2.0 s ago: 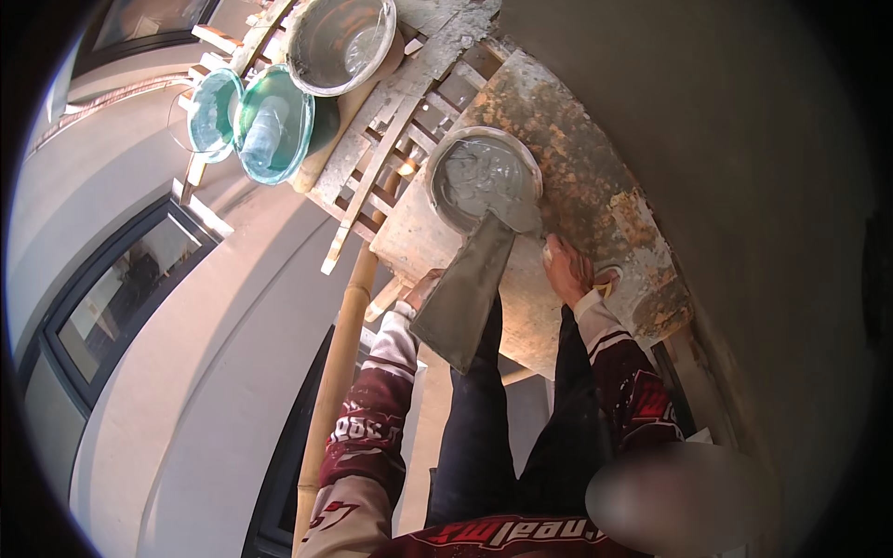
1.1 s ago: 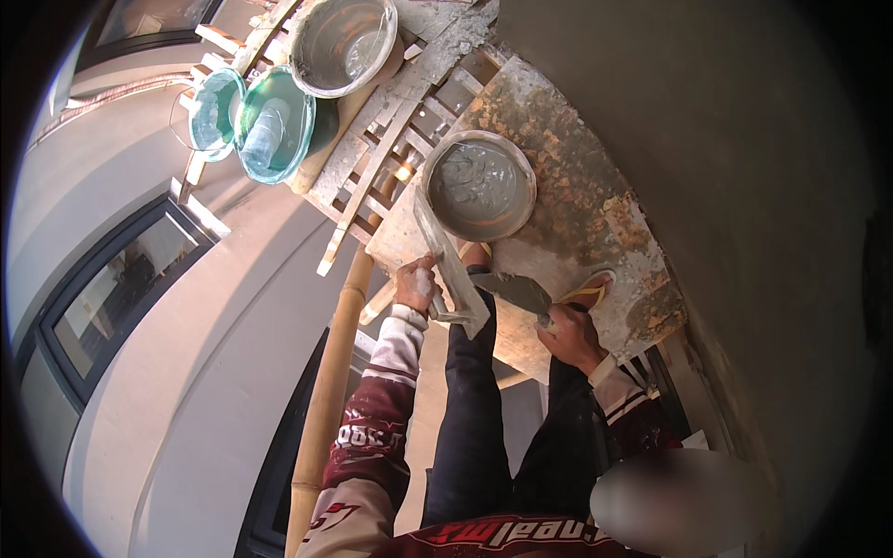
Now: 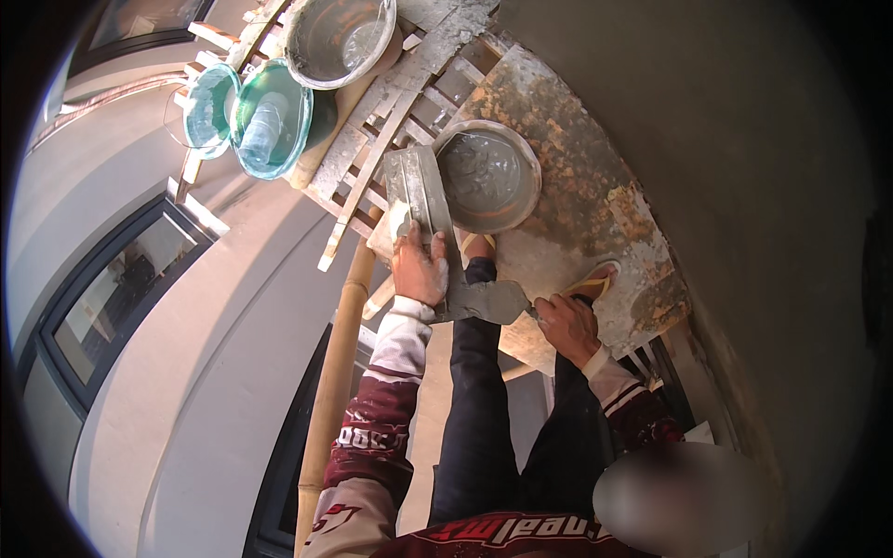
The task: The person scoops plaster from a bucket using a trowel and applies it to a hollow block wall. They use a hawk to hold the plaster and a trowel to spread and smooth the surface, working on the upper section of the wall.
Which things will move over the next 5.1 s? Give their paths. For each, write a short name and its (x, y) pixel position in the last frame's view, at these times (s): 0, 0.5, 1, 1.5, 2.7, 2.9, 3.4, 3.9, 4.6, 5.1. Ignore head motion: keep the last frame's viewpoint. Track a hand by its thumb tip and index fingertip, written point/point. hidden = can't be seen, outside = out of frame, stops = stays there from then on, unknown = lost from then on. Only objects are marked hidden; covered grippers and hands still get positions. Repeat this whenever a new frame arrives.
rectangular steel plastering float: (426, 227) (428, 239) (429, 258) (447, 271) (449, 263) (438, 263) (445, 242) (452, 257) (481, 292) (438, 276)
pointed trowel with wooden handle: (495, 301) (485, 272) (483, 246) (487, 205) (500, 205) (503, 214) (550, 235) (524, 237) (476, 205) (516, 247)
left hand: (439, 235)/(411, 225) (438, 246)/(414, 233) (434, 260)/(424, 251) (449, 287)/(429, 267) (451, 294)/(432, 271) (449, 290)/(431, 268) (433, 265)/(428, 237) (444, 274)/(433, 250) (471, 302)/(461, 280) (414, 277)/(433, 276)
right hand: (547, 313)/(549, 314) (535, 283)/(536, 279) (529, 263)/(530, 258) (537, 226)/(538, 210) (543, 241)/(540, 223) (539, 254)/(541, 233) (594, 252)/(592, 239) (577, 241)/(574, 235) (538, 213)/(533, 205) (535, 280)/(544, 260)

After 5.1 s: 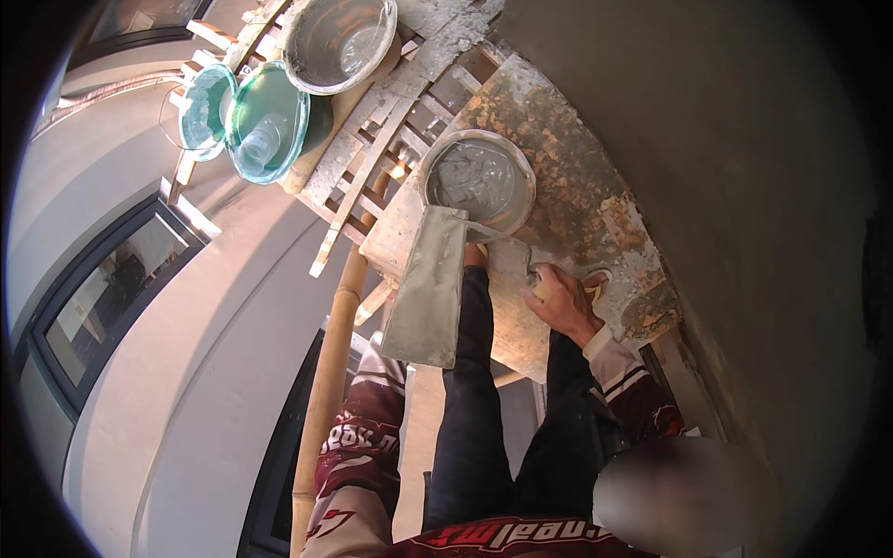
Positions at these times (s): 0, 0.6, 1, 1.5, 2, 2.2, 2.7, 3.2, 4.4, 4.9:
rectangular steel plastering float: (430, 286) (449, 292) (448, 296) (463, 301) (439, 302) (440, 306) (439, 283) (418, 251) (418, 233) (431, 233)
pointed trowel with wooden handle: (508, 258) (507, 273) (523, 289) (499, 259) (543, 240) (535, 252) (494, 297) (497, 298) (497, 278) (532, 300)
left hand: (406, 287)/(424, 286) (415, 291)/(433, 289) (420, 290)/(437, 290) (459, 291)/(476, 291) (416, 296)/(432, 295) (416, 294)/(432, 293) (425, 278)/(440, 277) (406, 251)/(411, 254) (430, 244)/(411, 238) (424, 230)/(425, 229)
right hand: (527, 291)/(536, 271) (547, 310)/(539, 317) (566, 324)/(564, 332) (516, 318)/(524, 294) (571, 285)/(577, 267) (574, 275)/(575, 261) (536, 319)/(538, 305) (517, 344)/(525, 332) (532, 313)/(538, 302) (545, 338)/(551, 325)

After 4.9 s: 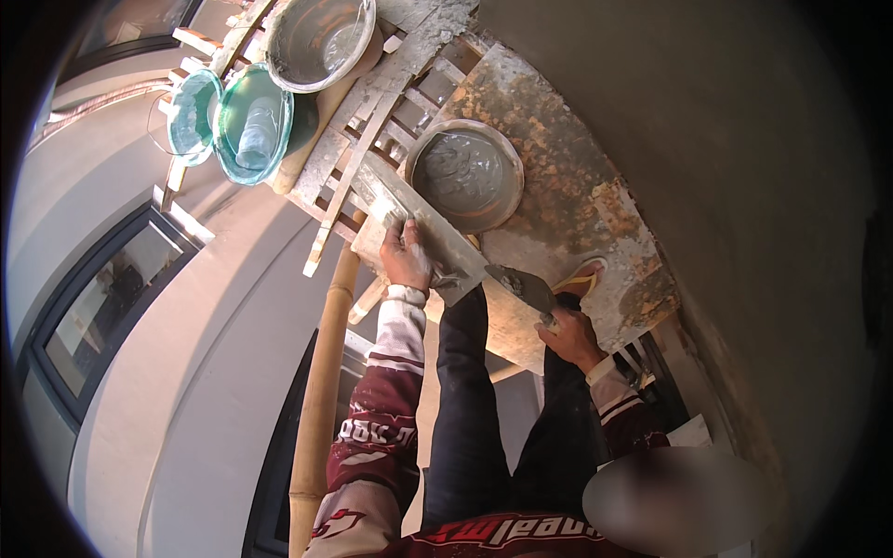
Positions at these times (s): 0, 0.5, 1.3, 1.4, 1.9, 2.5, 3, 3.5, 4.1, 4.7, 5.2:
rectangular steel plastering float: (419, 223) (433, 237) (455, 267) (448, 265) (434, 260) (412, 303) (417, 313) (416, 314) (427, 315) (439, 324) (429, 321)
pointed trowel with wooden handle: (525, 287) (504, 267) (501, 249) (499, 251) (508, 289) (491, 190) (456, 184) (474, 191) (465, 191) (441, 192) (441, 203)
left hand: (411, 220)/(412, 220) (425, 232)/(427, 230) (430, 274)/(450, 260) (419, 274)/(440, 258) (394, 265)/(416, 247) (395, 314)/(403, 296) (391, 319)/(406, 306) (393, 319)/(407, 310) (406, 320)/(421, 313) (415, 330)/(430, 318) (399, 326)/(423, 319)
right hand: (539, 326)/(545, 312) (525, 306)/(530, 292) (546, 285)/(547, 259) (546, 289)/(546, 265) (556, 303)/(556, 277) (496, 240)/(509, 228) (478, 212)/(487, 204) (493, 230)/(501, 219) (491, 222)/(496, 208) (461, 228)/(467, 223) (466, 238)/(465, 224)

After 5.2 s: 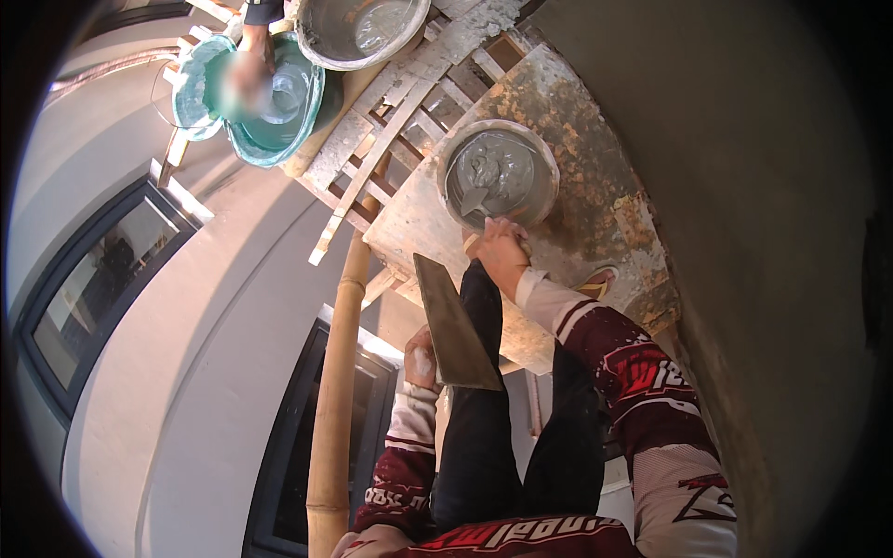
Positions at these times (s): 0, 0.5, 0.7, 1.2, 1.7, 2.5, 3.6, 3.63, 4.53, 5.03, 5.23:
pointed trowel with wooden handle: (473, 202) (487, 171) (484, 197) (507, 174) (510, 170) (477, 184) (482, 216) (483, 214) (496, 238) (498, 221) (494, 222)
right hand: (496, 241)/(496, 227) (512, 211)/(517, 202) (508, 234)/(511, 223) (525, 205)/(527, 204) (529, 196)/(527, 195) (506, 211)/(506, 209) (500, 253)/(502, 244) (503, 254)/(505, 246) (520, 304)/(518, 274) (535, 282)/(539, 252) (516, 274)/(521, 251)

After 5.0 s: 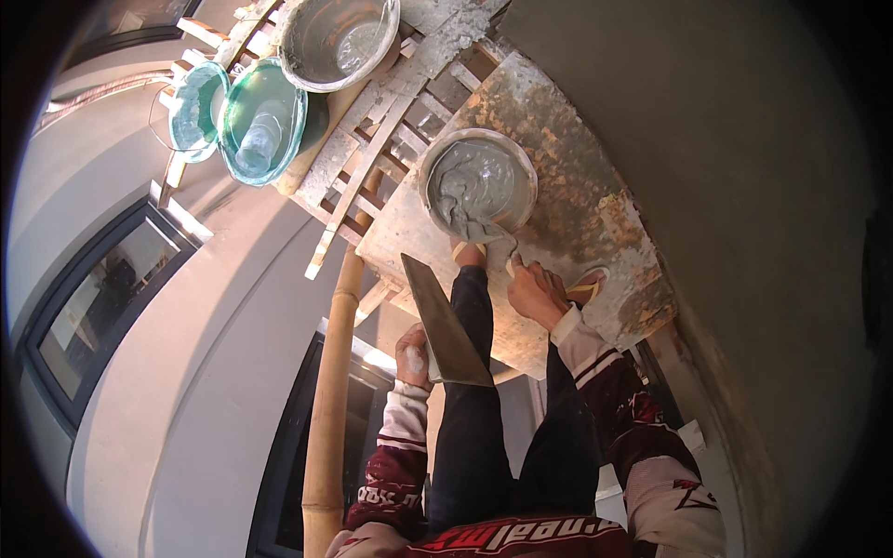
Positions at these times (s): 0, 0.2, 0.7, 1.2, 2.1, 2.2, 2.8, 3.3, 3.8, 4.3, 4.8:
rectangular steel plastering float: (444, 322) (444, 324) (426, 324) (456, 354) outside hidden hidden hidden hidden hidden hidden
pointed trowel with wooden handle: (481, 229) (478, 231) (470, 231) (469, 237) (766, 524) (773, 545) hidden hidden hidden hidden hidden
left hand: (420, 328)/(435, 319) (418, 329)/(434, 321) (402, 331)/(417, 322) (432, 360)/(445, 355) outside unknown
right hand: (520, 285)/(523, 257) (501, 279)/(506, 256) (503, 271)/(499, 268) (485, 279)/(487, 267) (689, 557)/(716, 529) outside/(719, 553) outside outside outside outside unknown

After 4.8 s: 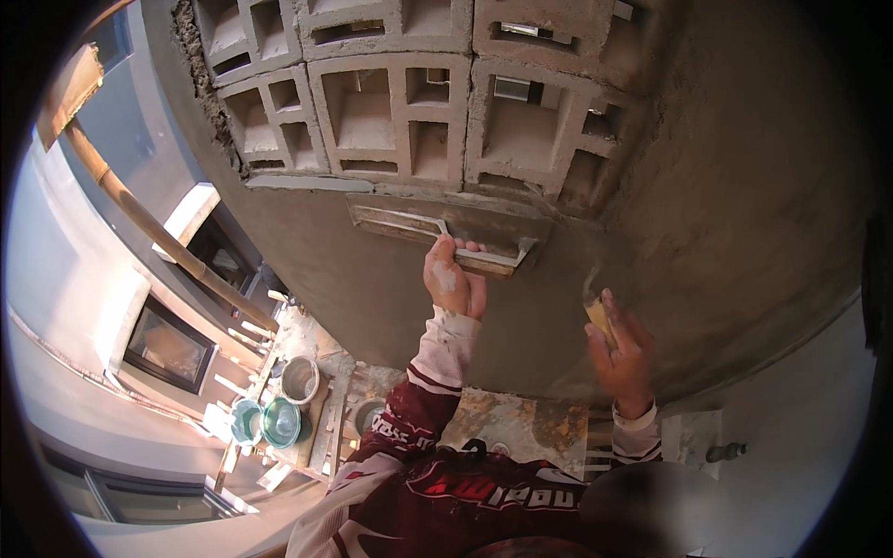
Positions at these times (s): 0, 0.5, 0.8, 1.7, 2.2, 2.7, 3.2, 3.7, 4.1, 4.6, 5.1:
pointed trowel with wooden handle: (575, 240) (545, 227) (543, 232) (526, 237) (564, 230) (591, 246) (521, 221) (562, 236) (585, 241) (511, 227) (563, 233)
right hand: (593, 329)/(607, 292) (592, 312)/(592, 277) (590, 317)/(587, 281) (581, 327)/(577, 289) (609, 315)/(612, 278) (634, 333)/(636, 294) (588, 299)/(578, 263) (618, 318)/(609, 282) (629, 335)/(634, 294) (561, 314)/(556, 277) (595, 330)/(598, 285)

